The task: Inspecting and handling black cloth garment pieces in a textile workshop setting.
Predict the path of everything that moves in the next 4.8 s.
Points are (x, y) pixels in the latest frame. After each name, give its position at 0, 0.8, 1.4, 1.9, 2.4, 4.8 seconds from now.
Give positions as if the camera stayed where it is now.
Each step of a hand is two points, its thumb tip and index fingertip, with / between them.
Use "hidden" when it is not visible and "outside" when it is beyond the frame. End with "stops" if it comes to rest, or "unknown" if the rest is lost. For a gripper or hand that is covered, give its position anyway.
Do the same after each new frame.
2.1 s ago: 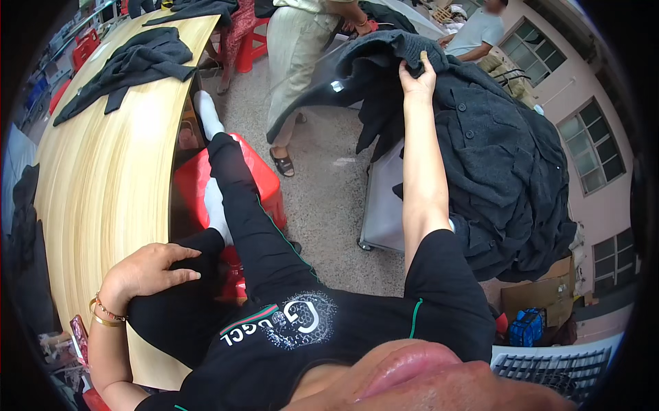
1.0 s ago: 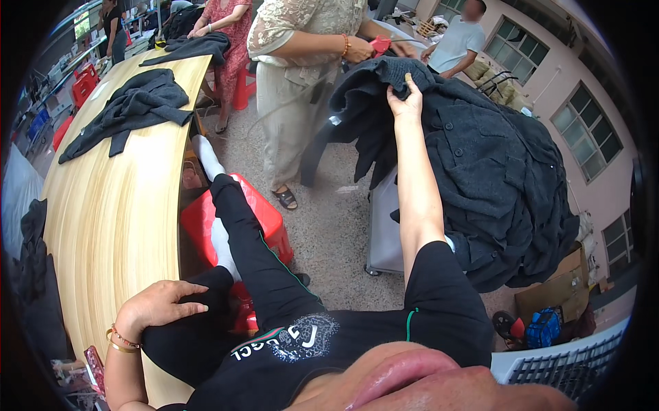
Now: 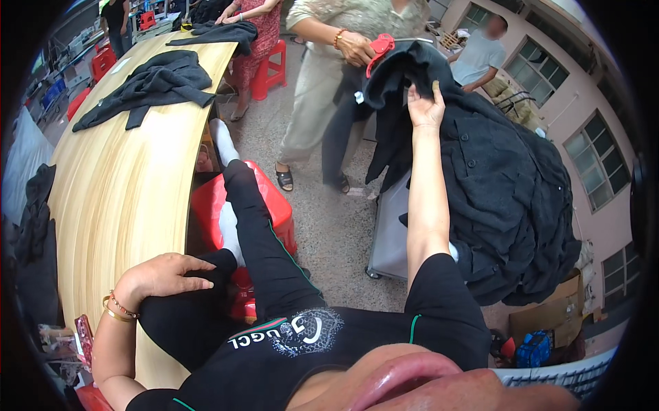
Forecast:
dark grey buttoned coat: (417, 77) (447, 142) stops
left hand: (211, 288)/(212, 269) (158, 103)/(170, 29) (70, 222)/(58, 192) (77, 242)/(69, 214) (79, 269)/(74, 246) unknown
right hand: (435, 83)/(430, 78) (244, 215)/(244, 207) (246, 241)/(243, 232) (245, 242)/(243, 233) (416, 95)/(439, 84) unknown

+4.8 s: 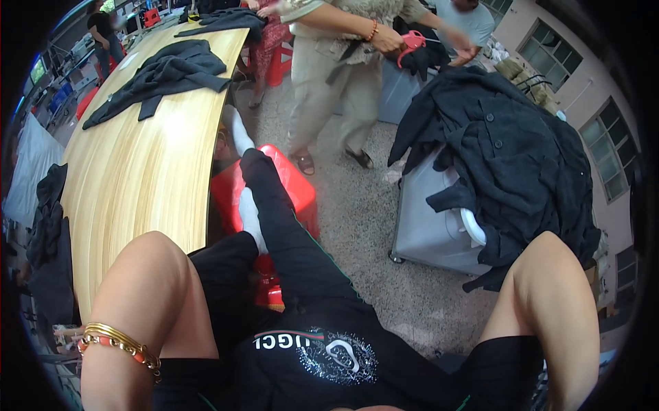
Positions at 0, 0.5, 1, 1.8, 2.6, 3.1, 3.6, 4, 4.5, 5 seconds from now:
dark grey buttoned coat: (170, 72) (170, 72) (170, 72) (170, 72) (170, 72) (174, 72) (150, 98) (146, 132) (160, 129) (164, 179)

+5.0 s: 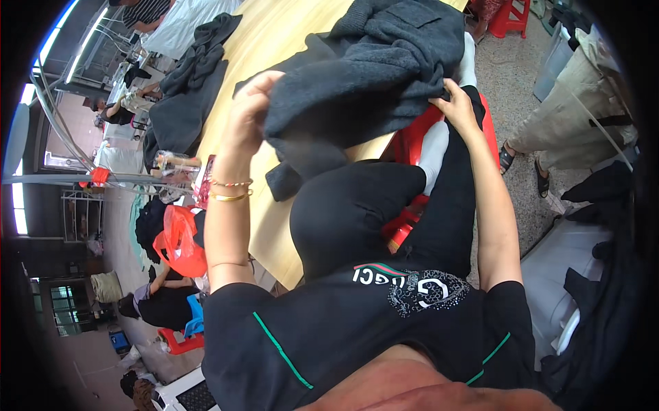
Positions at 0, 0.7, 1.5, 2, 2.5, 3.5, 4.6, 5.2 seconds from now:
dark grey buttoned coat: (366, 72) (355, 101) (346, 120) (345, 111) (351, 121) (350, 101) (355, 110) (351, 81)
left hand: (270, 100)/(291, 78) (167, 64)/(169, 57) (304, 133)/(295, 123) (313, 126)/(307, 111) (295, 130)/(291, 128) (320, 148)/(308, 149) (389, 52)/(383, 47) (425, 124)/(423, 116)
right hand: (432, 99)/(435, 79) outside (419, 146)/(428, 121) (427, 136)/(430, 123) (423, 135)/(432, 122) (419, 153)/(424, 141) (411, 123)/(416, 109) (432, 132)/(436, 130)

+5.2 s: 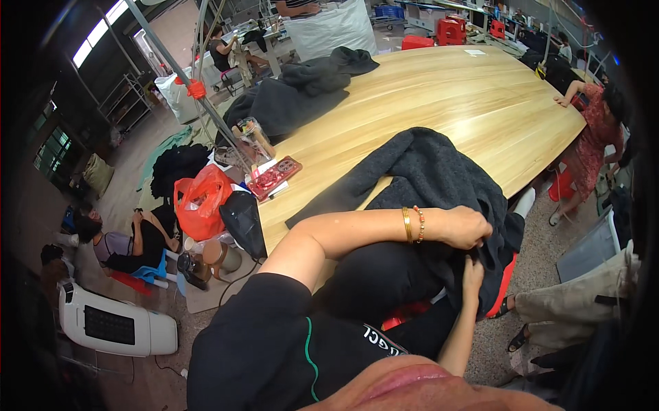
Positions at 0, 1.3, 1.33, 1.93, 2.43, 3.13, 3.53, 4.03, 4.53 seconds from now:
dark grey buttoned coat: (443, 185) (466, 199) (468, 200) (451, 193) (439, 192) (432, 249) (433, 251) (474, 212) (490, 219)
left hand: (475, 248)/(476, 242) (478, 260)/(478, 255) (478, 262)/(478, 258) (478, 268)/(486, 256) (482, 259)/(490, 250) (479, 258)/(485, 249) (481, 259)/(488, 251) (476, 251)/(482, 245) (479, 245)/(487, 241)
right hand: (466, 258)/(469, 258) (465, 285)/(466, 275) (466, 284)/(467, 274) (486, 270)/(494, 263) (486, 269)/(493, 262) (483, 266)/(495, 256) (485, 265)/(495, 256) (480, 259)/(486, 257) (479, 253)/(486, 253)

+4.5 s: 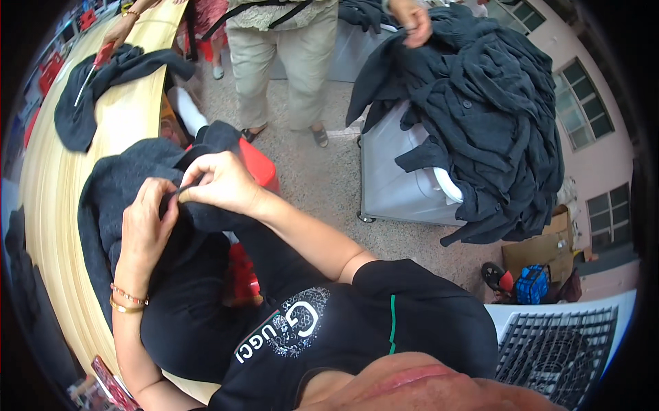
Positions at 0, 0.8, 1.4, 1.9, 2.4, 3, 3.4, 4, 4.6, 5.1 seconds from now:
dark grey buttoned coat: (149, 175) (153, 202) (143, 241) (148, 261) (156, 264) (157, 265) (128, 252) (159, 232) (144, 268) (146, 265)
left hand: (172, 198)/(169, 188) (119, 265)/(118, 255) (139, 202)/(141, 199) (164, 216)/(155, 194) (150, 216)/(139, 199) (156, 220)/(151, 205) (157, 221)/(149, 213) (137, 258)/(134, 254) (115, 234)/(119, 235) (135, 221)/(138, 227)
right hand: (183, 197)/(187, 187) (237, 210)/(230, 199) (195, 204)/(180, 207) (173, 199)/(156, 200) (171, 201)/(145, 186) (175, 205)/(163, 188) (175, 206)/(165, 193) (231, 173)/(220, 168) (189, 182)/(174, 183) (164, 227)/(148, 238)

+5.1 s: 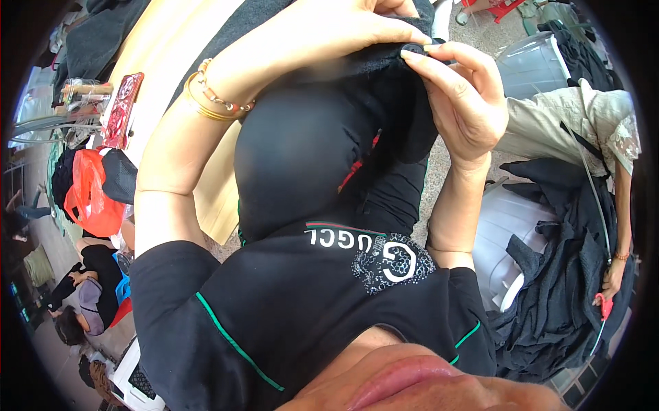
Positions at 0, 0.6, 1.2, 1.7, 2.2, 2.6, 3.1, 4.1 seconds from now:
dark grey buttoned coat: (360, 62) (365, 62) (373, 49) (369, 51) (370, 51) (378, 20) (362, 47) (354, 68)
left hand: (417, 30)/(405, 36) (410, 52)/(420, 37) (397, 58)/(409, 41) (387, 67)/(397, 55) (387, 65)/(392, 56) (378, 63)/(387, 55) (303, 60)/(302, 56) (238, 43)/(252, 34)
right hand: (421, 69)/(416, 56) (424, 67)/(423, 46) (415, 72)/(422, 44) (408, 85)/(417, 58) (408, 81)/(417, 57) (404, 76)/(414, 57) (409, 140)/(408, 105) (388, 164)/(397, 152)

